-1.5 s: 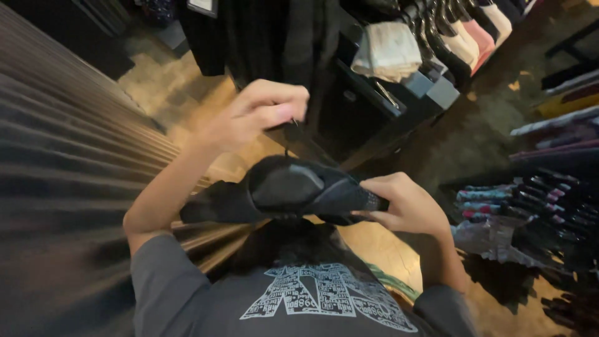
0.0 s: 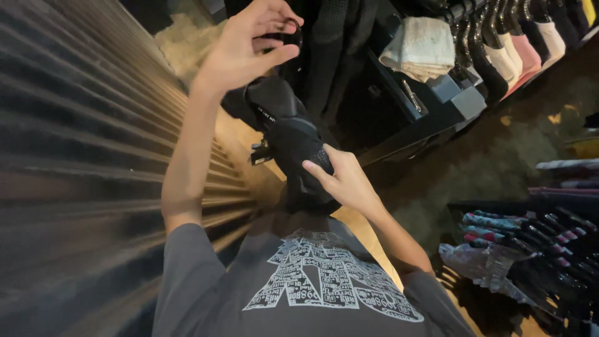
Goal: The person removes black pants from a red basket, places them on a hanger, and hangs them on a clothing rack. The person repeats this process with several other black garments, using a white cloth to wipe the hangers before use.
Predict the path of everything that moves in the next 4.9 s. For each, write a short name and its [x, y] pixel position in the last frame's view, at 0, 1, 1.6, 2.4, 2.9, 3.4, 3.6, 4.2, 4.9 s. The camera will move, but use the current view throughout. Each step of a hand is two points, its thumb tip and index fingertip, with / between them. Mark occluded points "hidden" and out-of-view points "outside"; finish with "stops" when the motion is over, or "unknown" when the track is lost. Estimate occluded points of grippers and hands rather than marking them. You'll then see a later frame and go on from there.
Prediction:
black collared shirt: [295, 154] [286, 153] [294, 166] [302, 149] [303, 150] [318, 148] [321, 136] [287, 144] [306, 76]
black hanger: [279, 94] [285, 97] [300, 120] [328, 105] [335, 104] [378, 105] [381, 100] [338, 128] [351, 49]
left hand: [295, 54]/[294, 20] [281, 129]/[273, 91] [270, 164]/[280, 122] [247, 125]/[246, 109] [249, 124]/[247, 105] [240, 85]/[238, 66] [217, 31]/[218, 34] outside [287, 42]/outside
right hand: [306, 164]/[315, 158] [282, 171]/[294, 146] [329, 121]/[326, 96] [361, 134]/[361, 101] [359, 152]/[368, 81] [361, 125]/[358, 96] [365, 118]/[361, 84] [334, 146]/[327, 124] [332, 52]/[333, 34]

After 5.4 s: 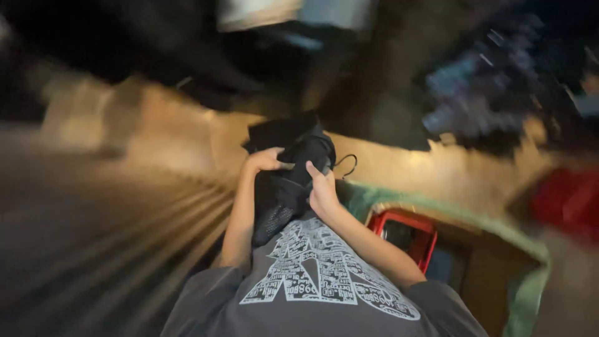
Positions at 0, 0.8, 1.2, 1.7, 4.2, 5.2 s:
black collared shirt: [288, 164] [460, 141] [453, 142] [441, 123] [489, 143] [509, 188]
black hanger: [325, 168] hidden hidden hidden [501, 213] [500, 183]
left hand: [292, 167]/[285, 151] [513, 172]/[569, 172] [492, 106]/[498, 96] [531, 62]/[516, 66] [523, 1]/outside [536, 141]/[548, 113]
right hand: [307, 162]/[308, 153] [405, 153]/[423, 142] [429, 148]/[447, 137] [400, 162]/[420, 147] [476, 186]/[493, 172] [524, 208]/[543, 185]

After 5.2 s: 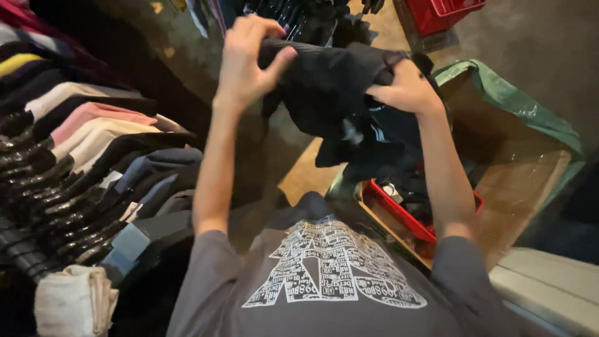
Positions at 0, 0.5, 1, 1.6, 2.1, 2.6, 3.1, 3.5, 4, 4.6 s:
black collared shirt: [337, 94] [304, 123] [299, 136] [304, 136] [300, 137] [308, 124] [267, 131] [259, 170] [254, 262] [169, 332]
black hanger: [339, 93] [318, 86] [314, 103] [320, 105] [293, 102] [266, 84] [239, 98] [225, 161] [210, 270] outside
left hand: [299, 59]/[283, 39] [242, 63]/[234, 61] [254, 136]/[247, 124] [263, 137]/[252, 120] [274, 121]/[270, 88] [243, 98]/[239, 82] [222, 107]/[214, 93] [202, 175]/[193, 164] [162, 314]/[158, 282] outside
right hand: [368, 91]/[362, 66] [319, 101]/[311, 85] [346, 76]/[349, 56] [336, 58]/[353, 68] [350, 112]/[345, 94] [380, 78]/[396, 81] [299, 111]/[307, 91] [290, 153]/[286, 140] [271, 234]/[267, 224] [197, 289]/[207, 277]

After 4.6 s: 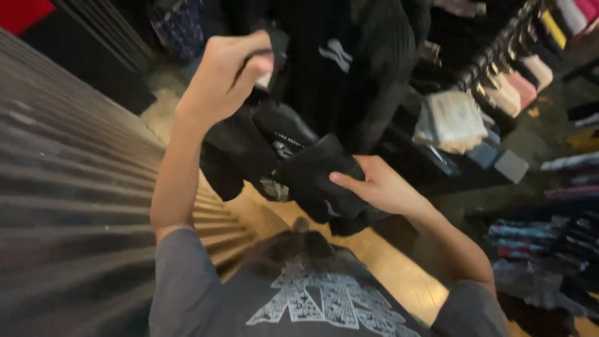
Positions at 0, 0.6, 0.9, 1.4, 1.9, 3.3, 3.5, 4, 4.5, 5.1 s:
black collared shirt: [304, 173] [285, 151] [290, 145] [301, 107] hidden hidden hidden hidden hidden hidden
black hanger: [281, 120] [286, 40] [299, 27] hidden hidden hidden hidden hidden hidden hidden
folded white cloth: [451, 120] [451, 120] [451, 120] [451, 120] [451, 120] outside outside outside outside outside
right hand: [332, 180]/[334, 181] [334, 127]/[334, 132] [333, 98]/[344, 105] [357, 167]/[376, 152] outside outside outside outside outside outside

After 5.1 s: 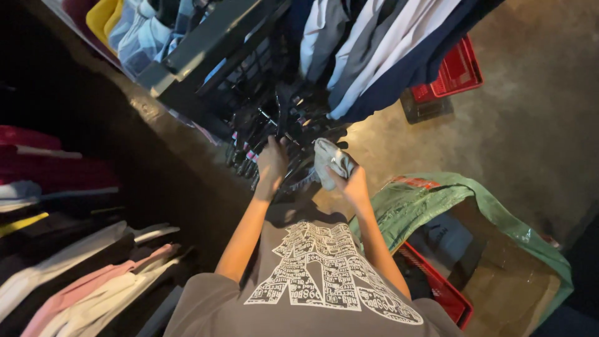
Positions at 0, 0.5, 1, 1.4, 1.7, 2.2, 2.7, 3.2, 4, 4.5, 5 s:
folded white cloth: [330, 162] [342, 114] [294, 125] [278, 141] [266, 193] [277, 120] [328, 102] [276, 177] [266, 158] [279, 192] [271, 199]
glossy black hanger: hidden [306, 133] [279, 129] [266, 104] [238, 107] [279, 158] [271, 119] [273, 110] [264, 113] [238, 111] [253, 126]
left hand: [282, 139]/[274, 143] [278, 171]/[284, 154] [237, 188]/[275, 168] [257, 169]/[272, 169] [244, 166]/[263, 164] [276, 178]/[278, 177] [273, 177]/[283, 181] [253, 162]/[285, 168] [249, 158]/[264, 143] [247, 151]/[256, 139] [253, 164]/[262, 153]
right hand: [327, 169]/[332, 153] [327, 124]/[343, 97] [286, 148]/[282, 125] [278, 149]/[276, 130] [268, 216]/[262, 186] [291, 130]/[288, 106] [319, 126]/[312, 108] [284, 202]/[273, 166] [271, 175]/[259, 150] [281, 198]/[277, 181] [279, 219]/[263, 198]

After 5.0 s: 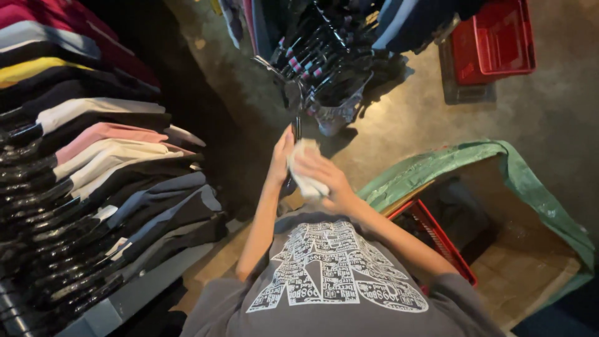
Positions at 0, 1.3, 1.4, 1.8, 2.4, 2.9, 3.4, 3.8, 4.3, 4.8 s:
folded white cloth: [307, 170] [300, 171] [305, 170] [264, 184] [154, 308] outside hidden hidden hidden hidden
glossy black hanger: [295, 96] [269, 127] [261, 132] [240, 165] outside [185, 230] [362, 154] [429, 189] [421, 254] [420, 277]
left hand: [289, 136]/[299, 126] [266, 159]/[284, 166] [262, 162]/[279, 173] [246, 203]/[257, 201] outside [200, 309]/[202, 295] [340, 188]/[340, 179] [400, 206]/[420, 200] [418, 248]/[425, 253] [408, 240]/[413, 240]
right hand: [310, 192]/[298, 169] [309, 181]/[296, 158] [314, 167]/[306, 152] [279, 182]/[269, 164] [207, 325]/[154, 317] [193, 289]/[165, 231] [344, 161]/[350, 162] [415, 195]/[426, 191] [421, 248]/[406, 251] [417, 271]/[411, 268]

